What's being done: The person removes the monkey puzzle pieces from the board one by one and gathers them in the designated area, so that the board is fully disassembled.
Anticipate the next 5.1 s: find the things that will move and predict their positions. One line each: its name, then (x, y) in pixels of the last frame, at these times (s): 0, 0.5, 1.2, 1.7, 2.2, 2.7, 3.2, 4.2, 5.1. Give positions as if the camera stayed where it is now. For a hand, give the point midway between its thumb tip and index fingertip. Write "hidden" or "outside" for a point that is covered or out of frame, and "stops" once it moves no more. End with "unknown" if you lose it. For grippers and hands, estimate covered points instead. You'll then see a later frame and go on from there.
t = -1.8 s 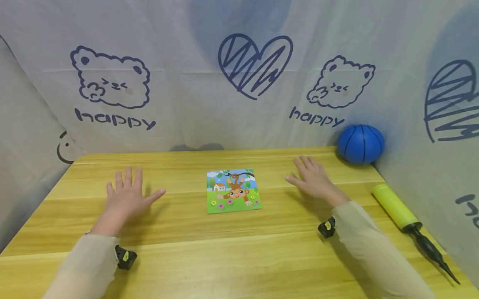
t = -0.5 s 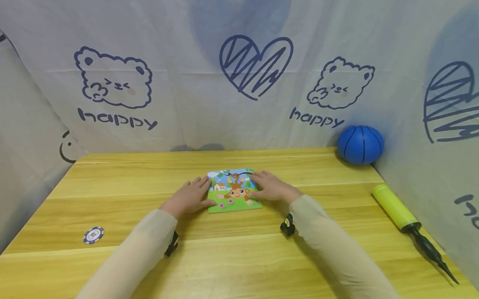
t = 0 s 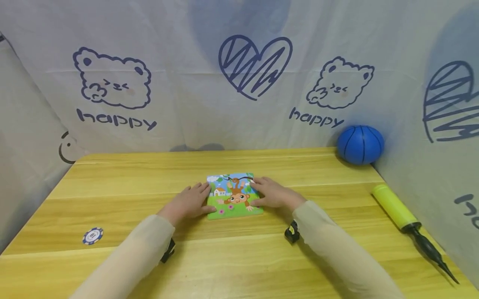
monkey puzzle board: (234, 196) (234, 214) (234, 230) stops
puzzle piece with cloud and leaf: (219, 184) (219, 184) (219, 184) (219, 184) (219, 184) (215, 213) (215, 212) (232, 201) (274, 195)
left hand: (213, 194) (212, 212) unknown
right hand: (248, 190) (250, 208) (252, 224) (235, 216) (210, 213) (210, 214) (210, 211) (233, 192) (273, 186)

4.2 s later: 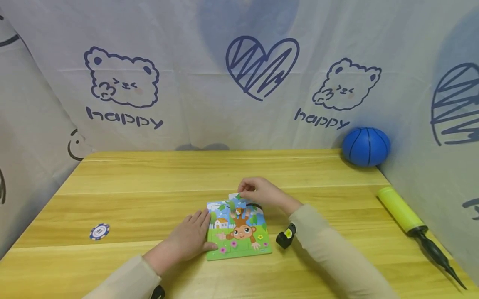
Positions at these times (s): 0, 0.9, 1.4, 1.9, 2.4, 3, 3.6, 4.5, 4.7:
puzzle piece with cloud and leaf: (237, 200) (279, 195) stops
right hand: (238, 192) (278, 187) (277, 188) (271, 184) (244, 197) (229, 211) (227, 210) (231, 203) (235, 196)

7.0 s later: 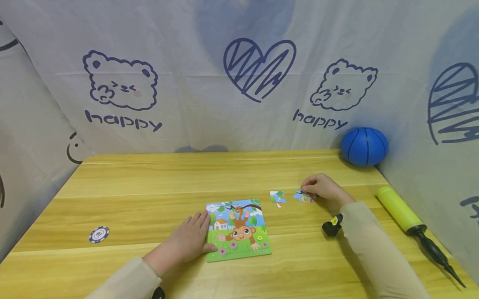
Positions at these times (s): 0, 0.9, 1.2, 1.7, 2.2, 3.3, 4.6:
puzzle piece with branch and sky: (253, 209) (253, 209) (253, 209) (252, 210) (252, 209) (253, 207) (332, 194)
right hand: (297, 186) (250, 206) (244, 213) (244, 214) (245, 214) (249, 197) (326, 184)

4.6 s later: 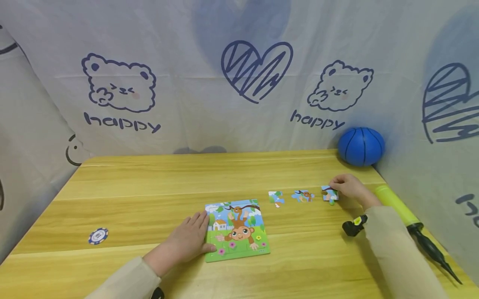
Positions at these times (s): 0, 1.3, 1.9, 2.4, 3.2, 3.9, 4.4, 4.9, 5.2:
puzzle piece with house: (221, 229) (221, 229) (221, 229) (221, 229) (221, 229) (220, 228) (222, 227) (240, 218) (260, 218)
right hand: (323, 184) (317, 181) (272, 191) (238, 212) (221, 223) (221, 224) (223, 217) (239, 209) (259, 207)

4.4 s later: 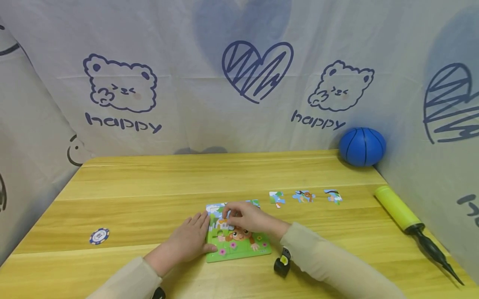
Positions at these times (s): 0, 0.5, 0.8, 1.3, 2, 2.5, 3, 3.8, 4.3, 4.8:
puzzle piece with house: (222, 227) (241, 218) (260, 218) (285, 222) (286, 225) stops
puzzle piece with monkey face: (238, 230) (238, 230) (238, 230) (238, 230) (238, 230) (238, 230) (238, 230) (237, 229) (238, 228) (248, 225)
right hand: (224, 217) (239, 209) (259, 207) (281, 211) (283, 214) (276, 209) (245, 215) (234, 221) (234, 215) (249, 207)

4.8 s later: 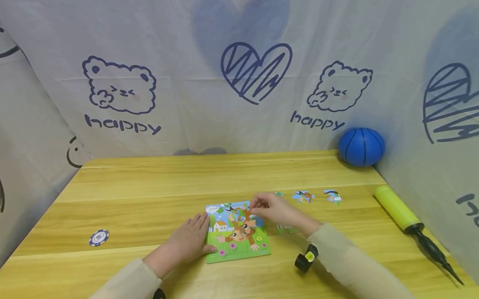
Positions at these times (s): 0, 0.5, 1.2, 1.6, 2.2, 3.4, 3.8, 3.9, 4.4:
puzzle piece with monkey face: (248, 226) (285, 218) (318, 222) stops
right hand: (249, 207) (284, 203) (313, 211) (312, 212) (305, 210) (254, 221) stops

